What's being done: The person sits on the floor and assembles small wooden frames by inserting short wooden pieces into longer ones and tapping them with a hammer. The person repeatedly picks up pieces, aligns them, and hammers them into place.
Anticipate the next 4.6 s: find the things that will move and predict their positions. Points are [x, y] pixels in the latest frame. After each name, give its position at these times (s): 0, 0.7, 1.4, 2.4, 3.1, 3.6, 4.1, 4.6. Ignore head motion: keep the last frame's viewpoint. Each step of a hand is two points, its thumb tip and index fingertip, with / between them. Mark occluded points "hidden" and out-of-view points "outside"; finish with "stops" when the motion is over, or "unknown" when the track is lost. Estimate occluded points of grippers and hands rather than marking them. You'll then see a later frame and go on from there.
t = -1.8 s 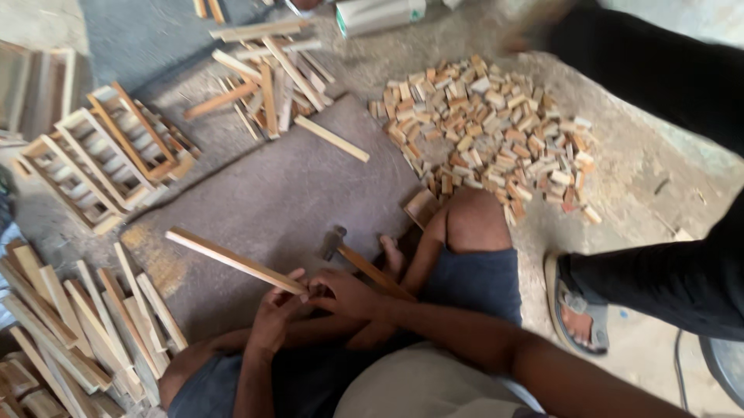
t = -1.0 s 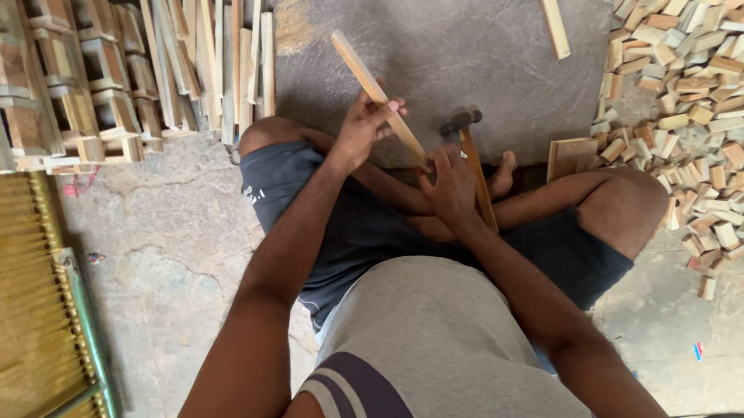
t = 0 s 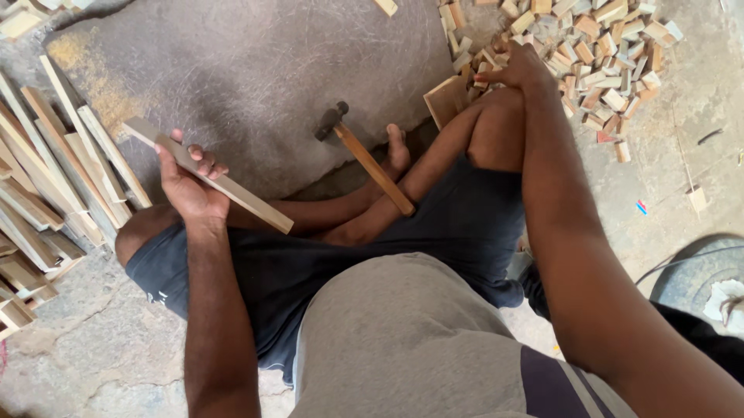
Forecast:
long wooden slat: [209, 175] [213, 178] [221, 176] [219, 189] [209, 188] [208, 181] [209, 177] [211, 172]
small wooden block: hidden [481, 38] [415, 72] [399, 97] [399, 85] [399, 83] stops
left hand: [157, 146]/[179, 134] [161, 146]/[184, 132] [159, 153]/[180, 126] [149, 156]/[172, 128] [134, 155]/[157, 129] [130, 153]/[152, 129] [132, 154]/[152, 130] [131, 151]/[147, 124]
right hand: [484, 77]/[504, 42] [489, 52]/[483, 11] [416, 69]/[412, 61] [401, 104]/[403, 85] [403, 99]/[401, 76] [403, 96]/[402, 74] [402, 96]/[401, 74] [399, 88]/[398, 68]

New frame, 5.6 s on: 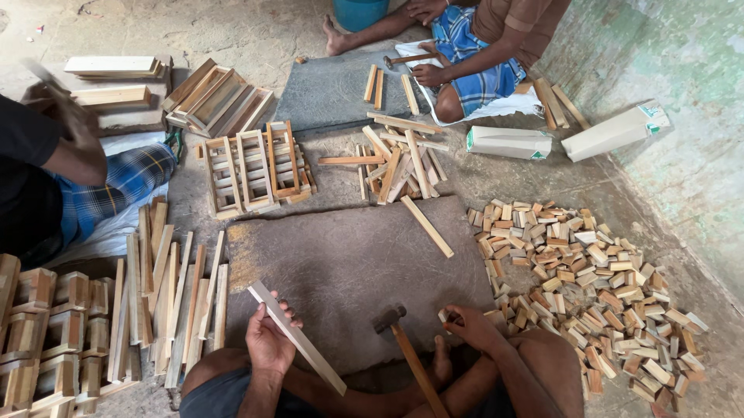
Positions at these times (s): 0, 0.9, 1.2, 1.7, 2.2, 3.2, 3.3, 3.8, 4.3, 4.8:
long wooden slat: [298, 338] [295, 328] [298, 317] [303, 325] [302, 324] [310, 330] [312, 326] [296, 319] [285, 310] [279, 316]
small wooden block: [444, 316] [443, 327] [448, 332] [448, 332] [445, 321] [405, 343] [402, 334] [362, 319] [357, 305] [350, 312]
left hand: [261, 306]/[275, 294] [269, 295]/[266, 279] [271, 287]/[270, 273] [268, 293]/[289, 286] [266, 294]/[287, 286] [272, 295]/[297, 282] [270, 295]/[296, 283] [260, 290]/[273, 276] [329, 292]/[328, 272] [338, 305]/[333, 289]
right hand: [444, 325]/[445, 310] [448, 331]/[447, 318] [451, 337]/[452, 321] [453, 340]/[452, 331] [452, 327]/[441, 316] [408, 347]/[404, 329] [401, 339]/[401, 325] [365, 317]/[367, 297] [356, 312]/[358, 300] [356, 319]/[352, 305]

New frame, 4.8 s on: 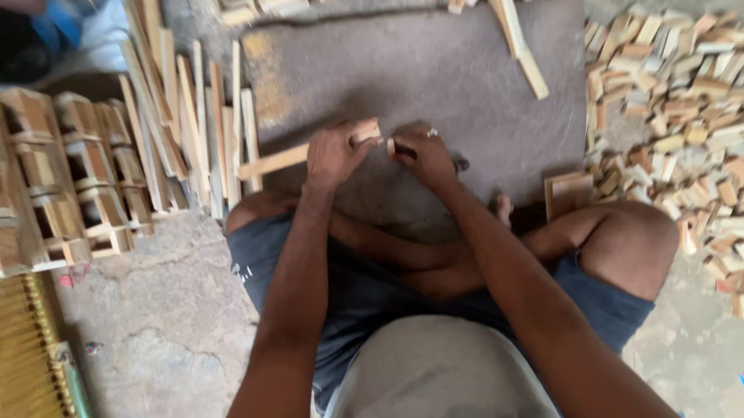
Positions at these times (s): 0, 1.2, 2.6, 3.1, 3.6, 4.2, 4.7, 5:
long wooden slat: [306, 153] [319, 160] [357, 165] [353, 141] [344, 145] [344, 157] [341, 156] [339, 151]
small wooden block: [391, 147] hidden [298, 149] [287, 153] hidden hidden hidden hidden
small wooden block: hidden hidden [645, 132] [477, 147] [417, 148] hidden hidden hidden
wooden-handled hammer: [463, 168] [478, 190] [455, 240] [455, 240] [455, 240] [455, 240] [500, 188] [461, 182]
left hand: [376, 141]/[370, 120] [386, 158]/[382, 141] [303, 134]/[288, 129] [384, 130]/[382, 113] [418, 156]/[413, 129] [412, 159]/[411, 136] stops
right hand: [398, 155]/[394, 139] [471, 231]/[478, 206] [645, 131]/[642, 134] [471, 156]/[474, 129] [414, 158]/[419, 150] [417, 164]/[426, 137] [486, 213]/[501, 204] [466, 204]/[472, 194]

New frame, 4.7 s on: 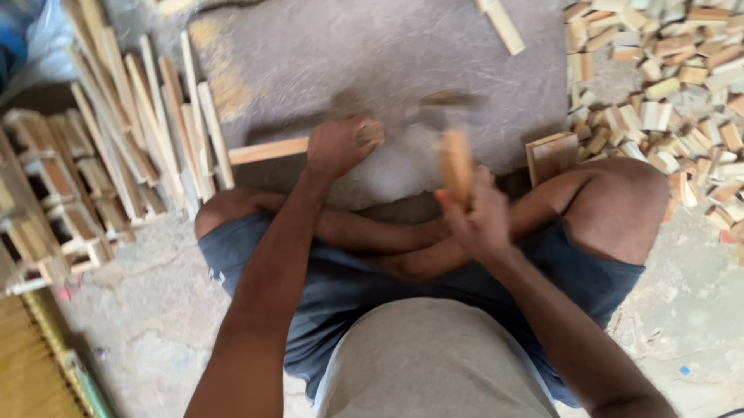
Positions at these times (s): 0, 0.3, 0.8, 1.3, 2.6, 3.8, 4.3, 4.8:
long wooden slat: [303, 146] [302, 141] [301, 129] [329, 147] [329, 147] [329, 147] [329, 147] [324, 134]
small wooden block: hidden hidden [348, 135] [410, 123] [410, 123] [410, 123] [410, 123] [409, 132]
small wooden block: hidden hidden [298, 102] [260, 158] [260, 158] [260, 158] [263, 162] [266, 165]
long wooden slat: hidden hidden hidden hidden [354, 137] [319, 140] [230, 139] [142, 272]
wooden-handled hammer: [457, 168] [421, 164] [451, 213] [446, 212] [449, 227] [435, 216] [420, 215] [420, 215]
left hand: [378, 144]/[371, 125] [380, 141]/[373, 120] [310, 125]/[290, 101] [208, 139]/[193, 140] [439, 144]/[438, 118] [393, 135]/[392, 114] [161, 95]/[156, 59] [13, 291]/[25, 265]
right hand: [443, 197]/[459, 185] [427, 187]/[434, 176] [447, 230]/[451, 232] [441, 227]/[451, 231] [502, 189]/[521, 162] [420, 224]/[432, 206] [436, 163]/[446, 130] [414, 128]/[410, 120]

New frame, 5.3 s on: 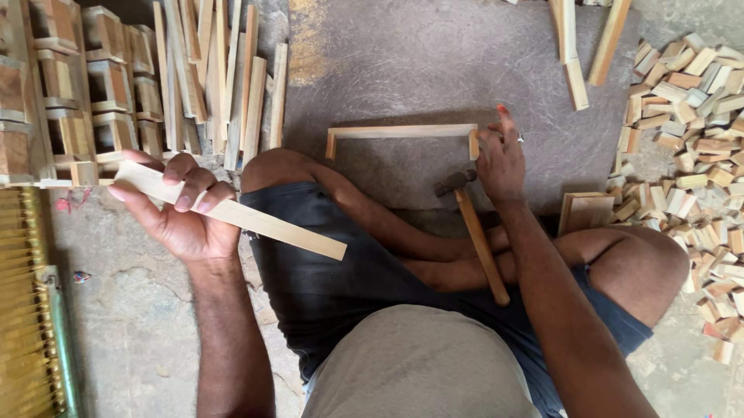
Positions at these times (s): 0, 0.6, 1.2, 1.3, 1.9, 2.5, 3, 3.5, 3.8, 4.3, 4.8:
long wooden slat: [402, 131] [433, 149] [433, 149] [433, 149] [433, 149] [433, 149] [436, 163] [421, 160] [454, 137] hidden hidden
small wooden block: [331, 145] [332, 134] [332, 134] [332, 134] [332, 134] [332, 134] [352, 146] [340, 147] [378, 175] hidden hidden
long wooden slat: [232, 212] [352, 173] [421, 159] [443, 143] [422, 105] [387, 134] [389, 139] [385, 139] [410, 105] [400, 140] [393, 135]
wooden-handled hammer: [478, 238] [478, 238] [478, 238] [478, 238] [478, 238] [478, 238] [491, 241] [527, 212] [523, 221] [506, 212] [521, 206]
left hand: [111, 194]/[135, 167] [230, 131]/[280, 134] [354, 86]/[379, 75] [373, 87]/[371, 71] [491, 118]/[496, 63] [459, 158]/[459, 133] [459, 157]/[459, 135] [450, 161]/[461, 100] [435, 94]/[438, 79] [421, 149]/[436, 116] [464, 155]/[462, 135]
right hand: [477, 143]/[481, 134] [438, 234]/[440, 202] [483, 208]/[470, 213] [502, 209]/[495, 204] [551, 199]/[568, 177] [496, 227]/[501, 205] [470, 237]/[474, 226] [502, 220]/[510, 212] [497, 228]/[504, 224] [484, 217]/[488, 228] [494, 215]/[501, 223]

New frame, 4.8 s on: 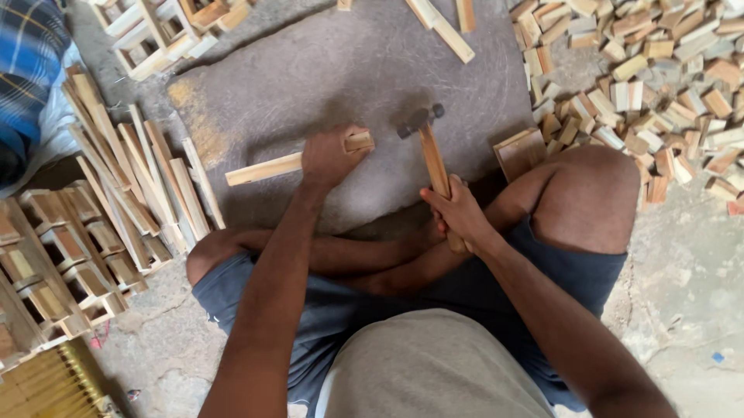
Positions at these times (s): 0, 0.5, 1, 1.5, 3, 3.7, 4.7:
long wooden slat: [299, 161] [303, 156] [300, 156] [303, 149] [307, 104] hidden hidden
wooden-handled hammer: [437, 174] [426, 174] [416, 162] [489, 187] [364, 178] [364, 178] hidden
left hand: [373, 149]/[364, 132] [372, 144]/[366, 126] [373, 146]/[356, 101] [372, 143]/[344, 81] [181, 151]/[191, 145] [187, 151]/[196, 160] [271, 209]/[275, 204]
right hand: [424, 192]/[438, 196] [415, 188]/[426, 190] [429, 187]/[437, 173] [444, 203]/[449, 198] [352, 13]/[370, 36] [249, 267]/[250, 265] [468, 197]/[468, 182]

